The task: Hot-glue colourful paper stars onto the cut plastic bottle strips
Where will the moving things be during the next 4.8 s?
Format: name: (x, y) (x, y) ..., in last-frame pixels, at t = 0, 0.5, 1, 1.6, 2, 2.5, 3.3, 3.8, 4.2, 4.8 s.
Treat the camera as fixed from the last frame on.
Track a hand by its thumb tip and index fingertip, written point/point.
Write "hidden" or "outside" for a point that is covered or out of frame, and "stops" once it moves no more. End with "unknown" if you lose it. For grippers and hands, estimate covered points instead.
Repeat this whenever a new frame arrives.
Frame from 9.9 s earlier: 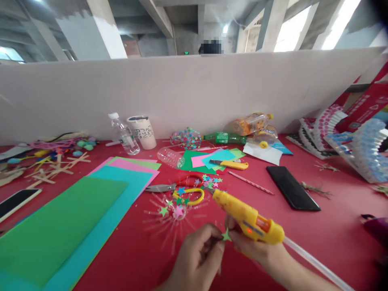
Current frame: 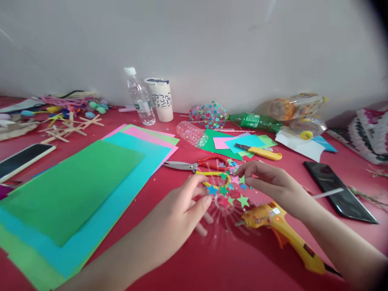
cut clear plastic bottle top with strips and stars: (226, 199) (224, 195) (220, 193) (220, 192) (220, 196) (224, 204) (228, 204) (228, 202) (228, 201) (228, 199)
light green paper star: (242, 180) (265, 176) (233, 202) (238, 208) (236, 216) (234, 211) (225, 224) (223, 220) (222, 217) (220, 212)
left hand: (213, 194)/(214, 186) (205, 190)/(211, 180) (207, 211)/(220, 209) (197, 201)/(208, 203) (208, 204)/(219, 200) (209, 219)/(222, 221) unknown
right hand: (245, 177)/(247, 182) (268, 178)/(269, 181) (239, 214)/(229, 222) (253, 204)/(247, 208) (246, 215)/(242, 217) (236, 212)/(232, 227) (230, 221)/(232, 227) unknown

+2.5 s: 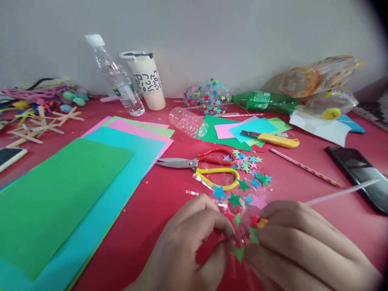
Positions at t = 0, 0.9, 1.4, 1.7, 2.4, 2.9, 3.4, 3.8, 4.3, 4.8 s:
cut clear plastic bottle top with strips and stars: (234, 215) (238, 212) (239, 211) (240, 211) (241, 210) (242, 208) (250, 211) (244, 215) (234, 217) (231, 214)
light green paper star: (253, 235) (238, 245) (235, 240) (234, 237) (231, 231) (233, 229) (249, 220) (245, 226) (241, 229) (237, 231)
right hand: (258, 240)/(252, 257) (244, 240)/(248, 249) unknown

